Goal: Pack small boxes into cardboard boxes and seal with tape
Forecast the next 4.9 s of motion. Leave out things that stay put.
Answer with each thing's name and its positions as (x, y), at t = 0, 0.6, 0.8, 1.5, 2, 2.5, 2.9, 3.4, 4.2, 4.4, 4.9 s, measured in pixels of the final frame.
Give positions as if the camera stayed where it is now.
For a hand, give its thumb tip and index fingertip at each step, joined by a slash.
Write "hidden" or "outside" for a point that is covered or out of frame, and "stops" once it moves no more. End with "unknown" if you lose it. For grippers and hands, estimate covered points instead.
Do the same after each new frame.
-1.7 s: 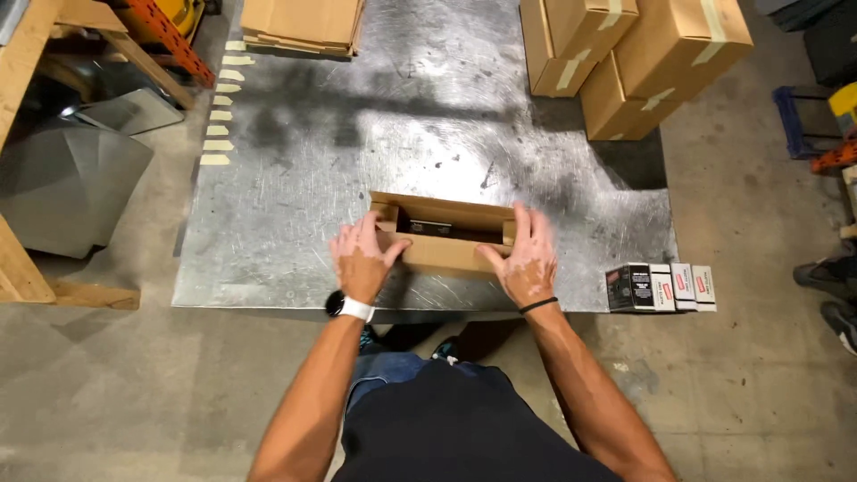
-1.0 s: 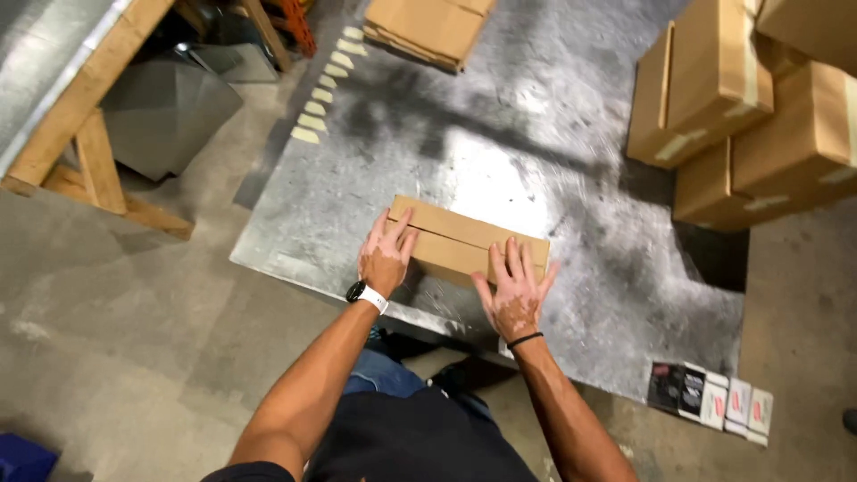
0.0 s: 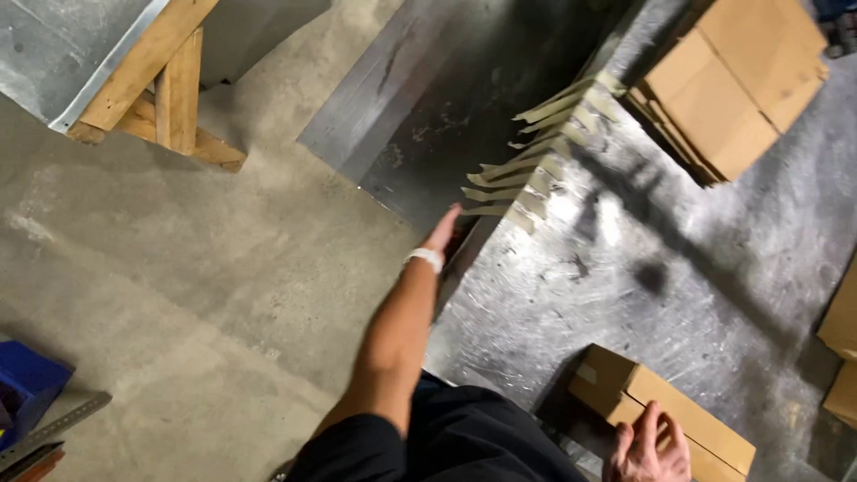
long cardboard box: (663, 418) (667, 420) (671, 424) (700, 447) (700, 447) (700, 447) (700, 447) (694, 444) (682, 434) stops
masking tape strip: (501, 213) (442, 200) (493, 178) (692, 416) (691, 429) (733, 474) (729, 474) (731, 478) (714, 464) (712, 464) (721, 463)
left hand: (458, 204)/(461, 210) (420, 189)/(421, 189) (497, 184)/(489, 178) (691, 409)/(675, 378) (671, 400)/(669, 386) (671, 406)/(674, 400) (657, 393)/(657, 390) (663, 402)/(654, 398) (645, 388)/(635, 385) (631, 375)/(607, 360) (646, 389)/(630, 386)
right hand: (628, 419)/(653, 400) (637, 415)/(653, 403) (643, 415)/(645, 398) (711, 447)/(684, 429) (657, 402)/(648, 400) (729, 465)/(719, 464) (734, 470)/(726, 469) (738, 471)/(729, 473) (728, 461)/(725, 458) (733, 471)/(731, 478) (729, 449)/(718, 461)

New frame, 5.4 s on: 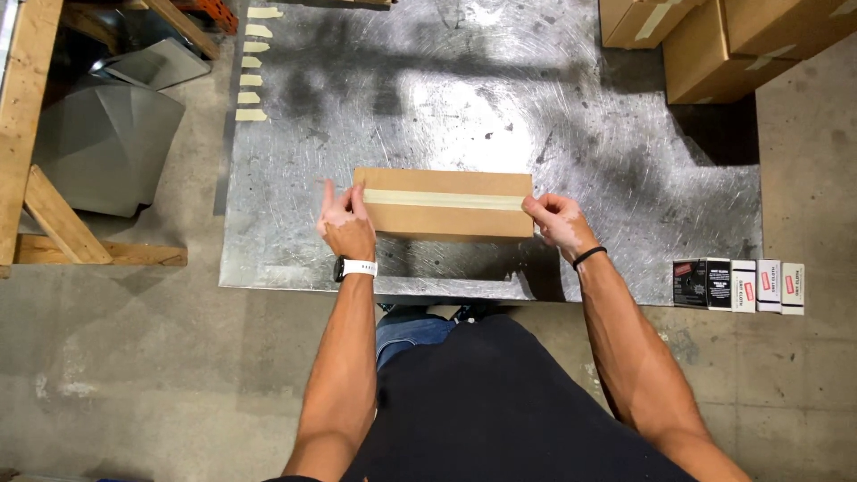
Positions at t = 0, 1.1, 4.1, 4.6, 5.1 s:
long cardboard box: (443, 202) (444, 203) outside stops
masking tape strip: (443, 199) (442, 195) outside stops
right hand: (522, 198)/(531, 212) (514, 207)/(531, 168) (394, 109)/(414, 82) outside outside

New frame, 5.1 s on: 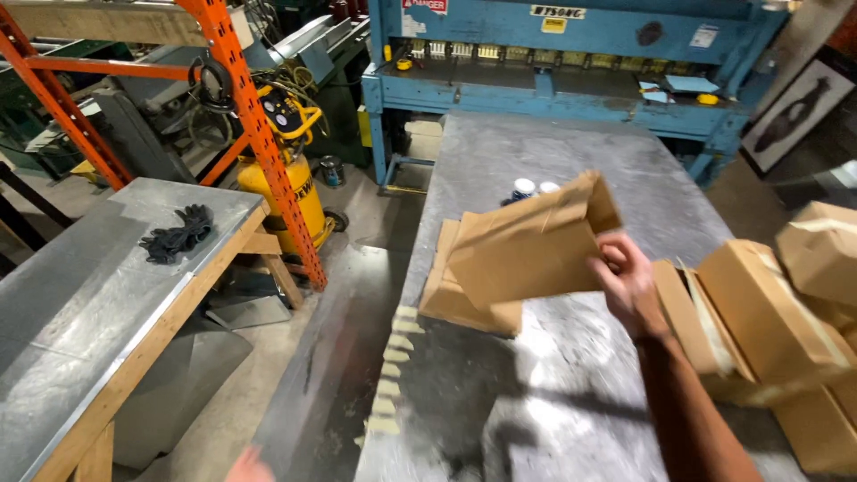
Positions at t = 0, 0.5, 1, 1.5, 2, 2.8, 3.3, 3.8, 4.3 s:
short cardboard box: (533, 248) outside outside outside outside outside outside outside hidden
masking tape strip: (383, 426) (383, 426) (383, 426) (383, 426) (383, 426) (383, 426) (383, 426) (383, 426) (329, 439)
left hand: (278, 450)/(281, 425) outside outside outside outside outside outside (338, 442)/(354, 459) (328, 439)/(325, 444)
right hand: (586, 261)/(588, 249) outside outside outside outside outside outside outside unknown

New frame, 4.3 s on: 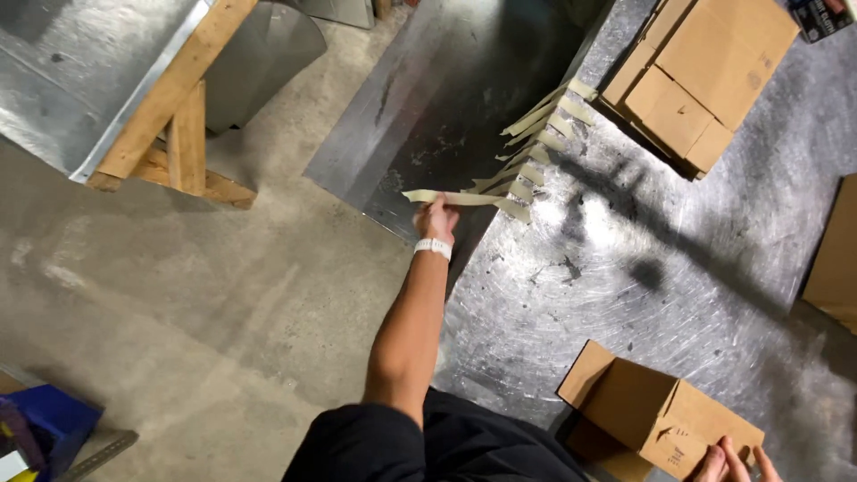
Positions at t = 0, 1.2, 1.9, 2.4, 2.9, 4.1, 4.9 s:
short cardboard box: hidden (676, 427) (675, 428) (678, 427) (674, 419) (704, 438) outside
masking tape strip: (465, 199) (713, 440) (710, 444) (711, 445) (714, 442) (759, 473) hidden
left hand: (447, 194)/(442, 196) (722, 434)/(705, 412) (671, 404)/(656, 397) (678, 408)/(630, 364) (681, 409)/(654, 401) (714, 428)/(639, 400) outside/(768, 467)

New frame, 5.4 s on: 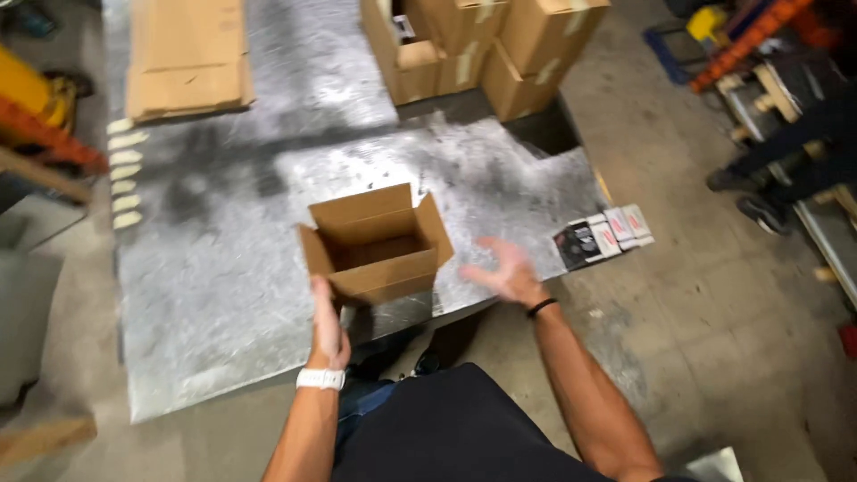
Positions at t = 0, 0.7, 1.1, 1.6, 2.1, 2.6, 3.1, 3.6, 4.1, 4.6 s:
short cardboard box: (376, 250) (376, 251) (386, 259) (390, 258) (395, 267) (395, 258) (281, 261) (245, 248) (275, 251) (229, 258)
masking tape strip: (127, 220) (127, 220) (127, 220) (127, 220) (127, 220) (127, 220) (127, 220) (127, 220) (193, 231) (54, 238)
small black product box: (570, 248) (570, 234) (438, 218) (359, 269) (359, 269) (359, 269) hidden hidden hidden hidden
left hand: (315, 265)/(319, 283) (355, 293)/(354, 294) (362, 295)/(353, 295) (349, 288)/(327, 268) (405, 324)/(354, 264) (386, 281)/(350, 251) (271, 276)/(216, 265) (127, 255)/(144, 247) (172, 236)/(182, 237) (41, 235)/(57, 232)
right hand: (468, 271)/(481, 242) (561, 247)/(581, 225) (436, 217)/(434, 191) (422, 230)/(424, 225) (412, 324)/(423, 309) (417, 262)/(434, 199) (298, 275)/(298, 241) (257, 262)/(253, 233) (290, 258)/(290, 229) (261, 295)/(232, 235)

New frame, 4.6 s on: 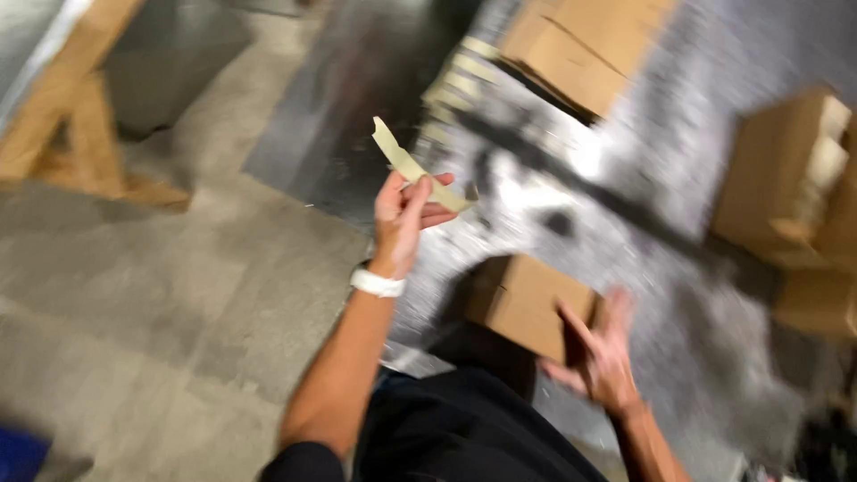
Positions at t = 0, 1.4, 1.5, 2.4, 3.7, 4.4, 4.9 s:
short cardboard box: (533, 311) (588, 375) (588, 375) (592, 379) (572, 353) (585, 367) (596, 376)
masking tape strip: (418, 174) (576, 350) (578, 349) (587, 365) (569, 342) (580, 356) (589, 368)
left hand: (428, 179)/(431, 176) (590, 359)/(582, 357) (591, 358)/(581, 356) (571, 347)/(557, 352) (546, 325)/(529, 324) (564, 341)/(544, 328) (550, 350)/(555, 333)
right hand: (539, 371)/(563, 304) (627, 392)/(616, 392) (627, 392)/(616, 391) (627, 391)/(623, 397) (606, 367)/(590, 375) (633, 408)/(657, 400) (575, 422)/(617, 387)

